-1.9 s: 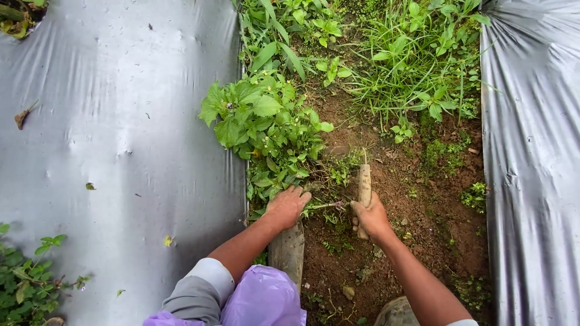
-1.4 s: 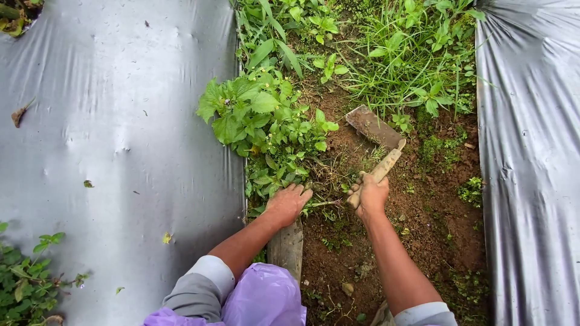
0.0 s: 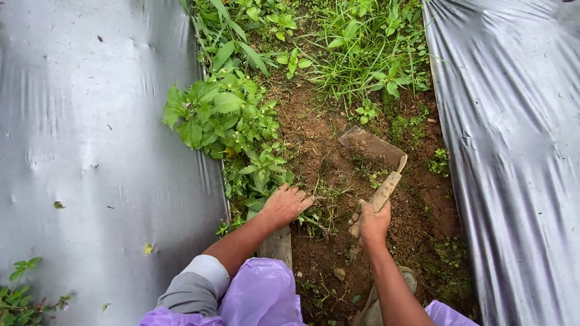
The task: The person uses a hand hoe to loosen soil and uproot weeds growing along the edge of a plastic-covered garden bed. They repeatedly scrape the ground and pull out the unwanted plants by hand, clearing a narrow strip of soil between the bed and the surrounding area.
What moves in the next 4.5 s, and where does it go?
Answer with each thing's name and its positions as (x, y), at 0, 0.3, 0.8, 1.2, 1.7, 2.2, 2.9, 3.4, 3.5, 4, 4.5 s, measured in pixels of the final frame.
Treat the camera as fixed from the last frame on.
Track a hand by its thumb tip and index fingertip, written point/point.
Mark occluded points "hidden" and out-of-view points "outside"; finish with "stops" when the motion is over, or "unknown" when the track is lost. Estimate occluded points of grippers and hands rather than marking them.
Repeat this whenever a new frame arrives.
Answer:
hand hoe with wooden handle: (389, 183) (349, 214) (366, 203) (351, 180) (363, 176) (351, 186) (340, 150) (330, 151) (335, 147) (346, 165) (328, 178)
bunch of leafy green weeds: (240, 145) (240, 145) (240, 145) (240, 145) (245, 220) (238, 232) (245, 220) (244, 217) (242, 218) (244, 219) (245, 222)
left hand: (286, 211)/(312, 196) (290, 212)/(320, 193) (311, 209)/(319, 204) (291, 192)/(296, 191) (280, 225)/(282, 214) (280, 226)/(286, 209) (281, 215)/(284, 202) (281, 214)/(285, 203) (282, 214)/(285, 204) (280, 219)/(285, 205) (279, 219)/(283, 205)
right hand: (360, 203)/(371, 197) (333, 231)/(338, 225) (347, 222)/(353, 217) (335, 205)/(341, 199) (346, 194)/(351, 193) (336, 210)/(343, 209) (323, 175)/(333, 172) (324, 182)/(331, 177) (324, 175)/(331, 173) (329, 195)/(336, 192) (323, 206)/(331, 202)

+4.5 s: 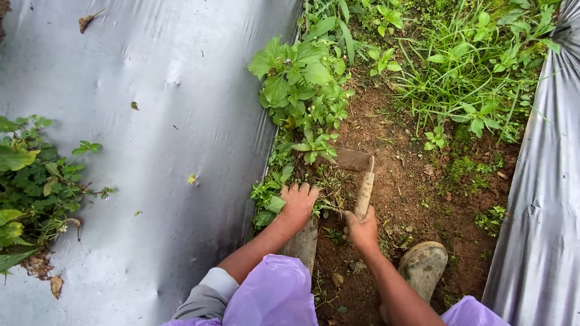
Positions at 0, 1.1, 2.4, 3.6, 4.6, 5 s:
hand hoe with wooden handle: (366, 186) (375, 196) (377, 198) (406, 208) (387, 142) (391, 132)
bunch of leafy green weeds: (275, 193) (289, 203) (283, 187) (294, 170) (281, 120) (273, 113)
left hand: (304, 204)/(314, 192) (277, 166)/(284, 143) (305, 186)/(305, 174) (325, 193)/(337, 193) (296, 159)/(308, 152) (297, 137)/(298, 136)
right hand: (350, 210)/(359, 210) (357, 219)/(365, 218) (357, 220)/(364, 218) (379, 223)/(386, 225) (360, 157)/(366, 157) (362, 148)/(369, 149)

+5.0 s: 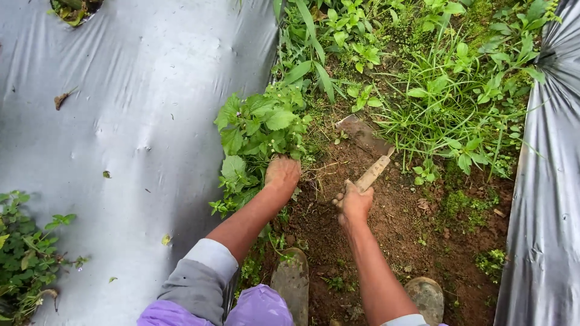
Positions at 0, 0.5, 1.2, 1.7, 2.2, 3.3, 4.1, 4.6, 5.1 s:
hand hoe with wooden handle: (377, 168) (354, 168) (359, 161) (387, 142) (366, 163) (342, 181) (364, 149) (354, 139) (341, 163)
bunch of leafy green weeds: (258, 152) (265, 153) (268, 155) (266, 156) (268, 158) (270, 167) (265, 160) (258, 178) (257, 185)
left hand: (282, 176)/(284, 174) (281, 190)/(292, 171) (278, 195)/(288, 184) (277, 202)/(285, 184) (276, 203)/(286, 185) (275, 209)/(282, 199) (280, 179)/(304, 157) (299, 165)/(293, 143) (292, 174)/(291, 152)
right hand: (348, 186)/(356, 186) (345, 197)/(352, 194) (351, 188)/(359, 186) (365, 174)/(374, 173) (357, 193)/(363, 188) (341, 212)/(349, 201) (351, 183)/(356, 177) (338, 173)/(343, 169) (333, 194)/(338, 186)

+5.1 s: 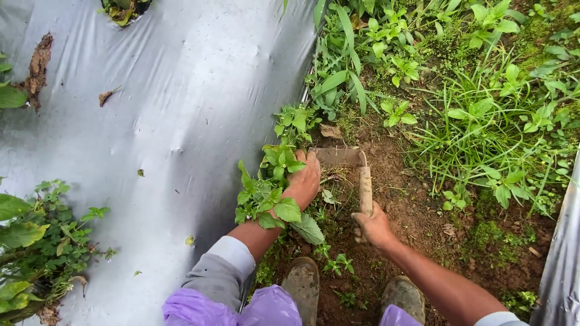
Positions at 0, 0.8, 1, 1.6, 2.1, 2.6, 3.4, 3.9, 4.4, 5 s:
hand hoe with wooden handle: (365, 180) (377, 158) (363, 184) (382, 164) (391, 166) (401, 169) (408, 182) (432, 181) (420, 187) (418, 206)
bunch of leafy green weeds: (276, 190) (273, 211) (273, 214) (298, 239) (303, 240) (303, 240) (289, 240) (309, 227) (300, 265) (298, 266)
left hand: (313, 184)/(314, 163) (302, 209)/(304, 206) (305, 217)/(309, 214) (335, 223)/(332, 208) (306, 155)/(303, 158) (309, 187)/(309, 186) (329, 240)/(340, 222) (328, 215)/(327, 193) (317, 275)/(338, 263) (335, 294)/(345, 295)
right hand: (354, 212)/(360, 203) (353, 195)/(361, 185) (357, 220)/(362, 209) (366, 201)/(375, 192) (375, 203)/(383, 192) (383, 205)/(394, 197) (392, 216)/(402, 211) (409, 214)/(419, 207) (402, 220)/(411, 215) (403, 245)/(409, 232)

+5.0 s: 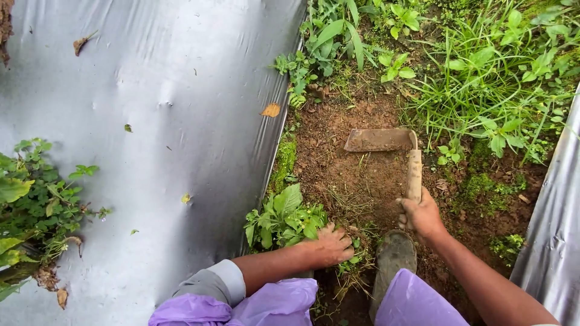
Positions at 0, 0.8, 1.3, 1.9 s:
bunch of leafy green weeds: (297, 226) (308, 207) (305, 207) (278, 196)
left hand: (334, 251)/(343, 251) (336, 221)/(350, 205) (331, 220)/(348, 209) (288, 204)/(265, 160)
right hand: (400, 202)/(406, 190) (404, 206)/(412, 201) (400, 203)/(408, 199) (397, 207)/(403, 197)

